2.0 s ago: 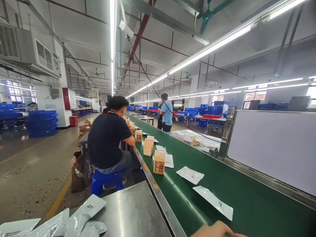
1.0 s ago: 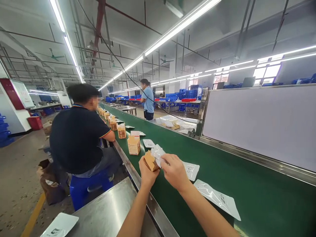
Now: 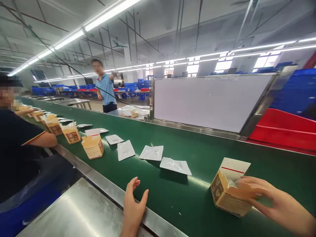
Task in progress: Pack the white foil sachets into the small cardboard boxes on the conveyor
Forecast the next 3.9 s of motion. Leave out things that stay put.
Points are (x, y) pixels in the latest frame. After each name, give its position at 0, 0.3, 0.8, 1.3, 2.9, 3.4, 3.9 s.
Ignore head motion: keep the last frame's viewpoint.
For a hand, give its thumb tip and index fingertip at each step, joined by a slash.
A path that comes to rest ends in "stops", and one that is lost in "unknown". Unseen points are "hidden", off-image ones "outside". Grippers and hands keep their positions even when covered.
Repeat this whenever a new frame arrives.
small cardboard box: (184, 178) (241, 195) (241, 195) hidden hidden hidden hidden
small cardboard box: (93, 145) (93, 145) (93, 145) (107, 153) (274, 208) hidden hidden
small cardboard box: (72, 134) (72, 134) (72, 134) (72, 134) (72, 134) (72, 134) (115, 142)
white foil sachet: (175, 166) (175, 166) (182, 168) (159, 151) hidden hidden hidden
white foil sachet: (152, 153) (152, 153) (152, 153) (152, 153) (152, 153) (156, 151) (167, 148)
left hand: (143, 190)/(136, 179) (144, 190)/(137, 181) (143, 191)/(141, 183) (106, 159)/(86, 153) (135, 171)/(130, 165) (98, 154)/(76, 151) (114, 153)/(105, 141)

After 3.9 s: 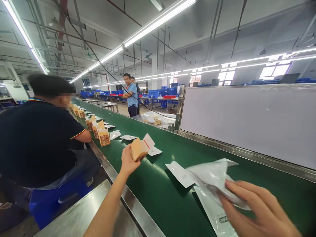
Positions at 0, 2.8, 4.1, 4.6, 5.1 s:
small cardboard box: (104, 136) (173, 168) hidden hidden hidden
small cardboard box: (97, 130) (97, 130) (97, 130) (123, 152) (186, 184)
white foil sachet: (216, 214) (251, 194) hidden hidden hidden
white foil sachet: (181, 174) (181, 174) hidden hidden (199, 178)
left hand: (139, 161)/(132, 146) (170, 177)/(158, 157) (122, 158)/(105, 156) (125, 157)/(125, 149) (176, 187)/(173, 165)
right hand: (224, 192)/(227, 187) (270, 220)/(258, 205) unknown

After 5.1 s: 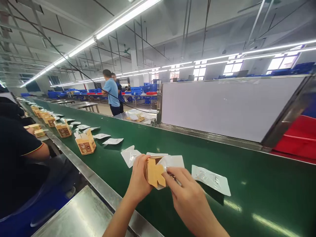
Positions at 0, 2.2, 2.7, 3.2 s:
small cardboard box: (86, 143) (153, 172) hidden hidden
white foil sachet: (211, 180) (158, 161) hidden hidden
left hand: (155, 177)/(151, 158) (155, 172)/(147, 157) (183, 212)/(179, 192) (155, 199)/(156, 198)
right hand: (177, 183)/(161, 174) (165, 184)/(153, 175) unknown

